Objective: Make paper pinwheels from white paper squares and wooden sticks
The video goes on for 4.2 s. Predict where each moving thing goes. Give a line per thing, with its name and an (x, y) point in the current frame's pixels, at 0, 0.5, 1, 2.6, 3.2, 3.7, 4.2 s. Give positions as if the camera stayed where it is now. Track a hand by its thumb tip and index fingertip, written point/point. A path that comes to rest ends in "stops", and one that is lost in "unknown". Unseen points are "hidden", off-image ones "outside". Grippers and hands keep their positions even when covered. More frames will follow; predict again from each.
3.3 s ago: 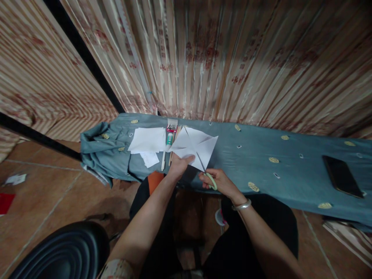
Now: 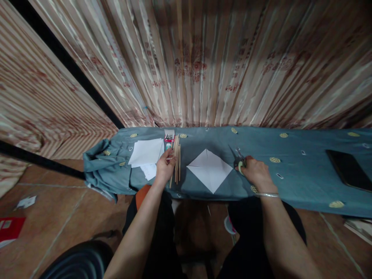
green and white glue stick: (169, 147) (168, 151) (167, 149) (227, 152) (228, 153) (223, 156) (218, 160)
white glue stick cap: (166, 158) (166, 157) (165, 156) (190, 153) (184, 153) stops
left hand: (177, 158)/(175, 150) (170, 157)/(169, 147) (168, 155)/(164, 144) (190, 156)/(193, 150) (197, 162)/(202, 156) (213, 187)/(214, 172) (214, 188)/(215, 172)
right hand: (238, 166)/(245, 164) (239, 166)/(244, 164) (241, 164)/(244, 165) (230, 150)/(229, 153) (229, 151)/(227, 154) (215, 161)/(218, 160) (212, 164)/(214, 162)

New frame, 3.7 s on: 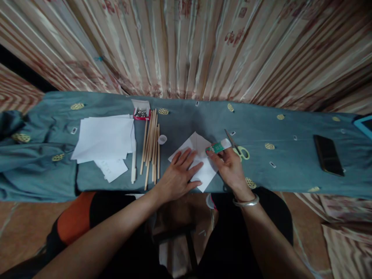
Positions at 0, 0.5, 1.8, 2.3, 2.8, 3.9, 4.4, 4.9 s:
green and white glue stick: (219, 146) (210, 152) (205, 154) (206, 155) (208, 156) (205, 152) (205, 155) (224, 147)
right hand: (207, 153)/(209, 150) (203, 157)/(205, 152) (199, 159)/(201, 153) (200, 161)/(201, 156) (203, 161)/(204, 156) (200, 157)/(202, 151) (201, 162)/(202, 156) (214, 151)/(215, 145)

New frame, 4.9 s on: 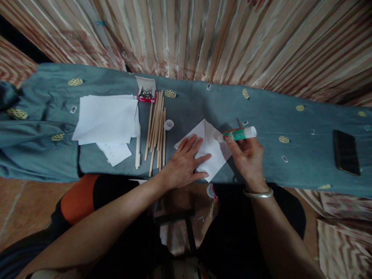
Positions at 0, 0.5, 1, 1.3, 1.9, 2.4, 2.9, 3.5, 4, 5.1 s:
green and white glue stick: (238, 135) (238, 131) (223, 132) (215, 134) (211, 137) (200, 135) (186, 118) stops
white glue stick cap: (169, 125) (167, 125) (188, 137) (191, 138) (193, 139) (185, 139) (175, 121) stops
left hand: (209, 177)/(211, 157) (172, 130)/(170, 113) (187, 141)/(194, 132) (192, 144)/(194, 134) (195, 145)/(197, 137) (193, 142)/(195, 134) (180, 122)/(180, 118) (196, 176)/(203, 165) (200, 165)/(202, 164) (200, 165)/(206, 162)
right hand: (225, 140)/(226, 134) (233, 130)/(230, 130) (223, 133)/(219, 129) (217, 134)/(215, 132) (212, 137)/(211, 136) (204, 138)/(202, 136) (222, 134)/(217, 130) (218, 162)/(211, 158) (216, 174)/(208, 162) (214, 159)/(210, 157)

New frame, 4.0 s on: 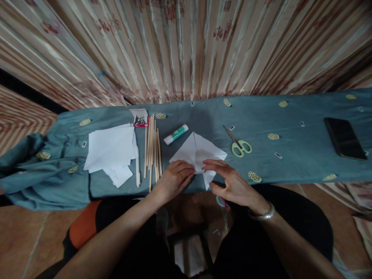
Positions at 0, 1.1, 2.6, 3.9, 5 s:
white paper square with diagonal cuts: (198, 157) (197, 155) (201, 160) (200, 161) (202, 163)
left hand: (194, 176)/(196, 174) (194, 175)/(200, 171) (184, 168)/(191, 164) (193, 172)/(197, 169) (192, 172)/(196, 170)
right hand: (211, 181)/(201, 171) (206, 168)/(202, 166) (223, 168)/(215, 160) (214, 179)/(201, 175) (215, 208)/(211, 200)

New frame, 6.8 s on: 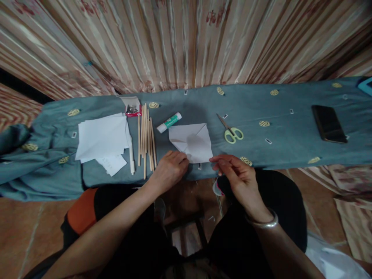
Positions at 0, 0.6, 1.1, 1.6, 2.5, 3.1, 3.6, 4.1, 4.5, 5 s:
left hand: (187, 163)/(186, 165) (178, 165)/(180, 166) (179, 166)/(182, 164) (185, 166)/(190, 161) (185, 165)/(189, 160) (185, 165)/(189, 161) (185, 165)/(189, 161) (185, 165)/(188, 163) (186, 166)/(188, 162) (176, 153)/(179, 153)
right hand: (220, 161)/(213, 162) (201, 163)/(196, 157) (195, 156)/(196, 157) (193, 152)/(193, 153) (191, 152)/(192, 153) (191, 151)/(191, 153) (191, 150)/(188, 152) (194, 157)/(180, 150) (196, 156)/(182, 150) (209, 139)/(205, 134)

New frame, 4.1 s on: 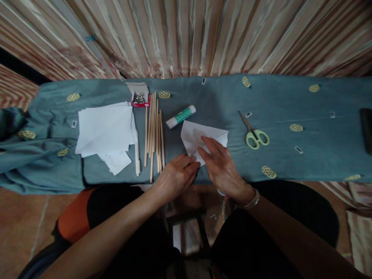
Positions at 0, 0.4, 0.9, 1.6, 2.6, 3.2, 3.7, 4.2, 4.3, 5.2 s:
white paper square with diagonal cuts: (201, 143) (202, 143) (206, 146) (210, 147) stops
left hand: (197, 170)/(201, 167) (198, 171)/(200, 166) (188, 155)/(190, 154) (210, 171)/(211, 167) (208, 176)/(217, 168) (208, 173)/(214, 168) stops
right hand: (208, 160)/(192, 151) (210, 159)/(195, 151) (229, 141)/(223, 134) (234, 155)/(221, 150) (217, 156)/(216, 159) (216, 154)/(216, 157) (215, 150)/(213, 153) (213, 151)/(215, 152) (214, 151)/(215, 152) (215, 154)/(209, 154)

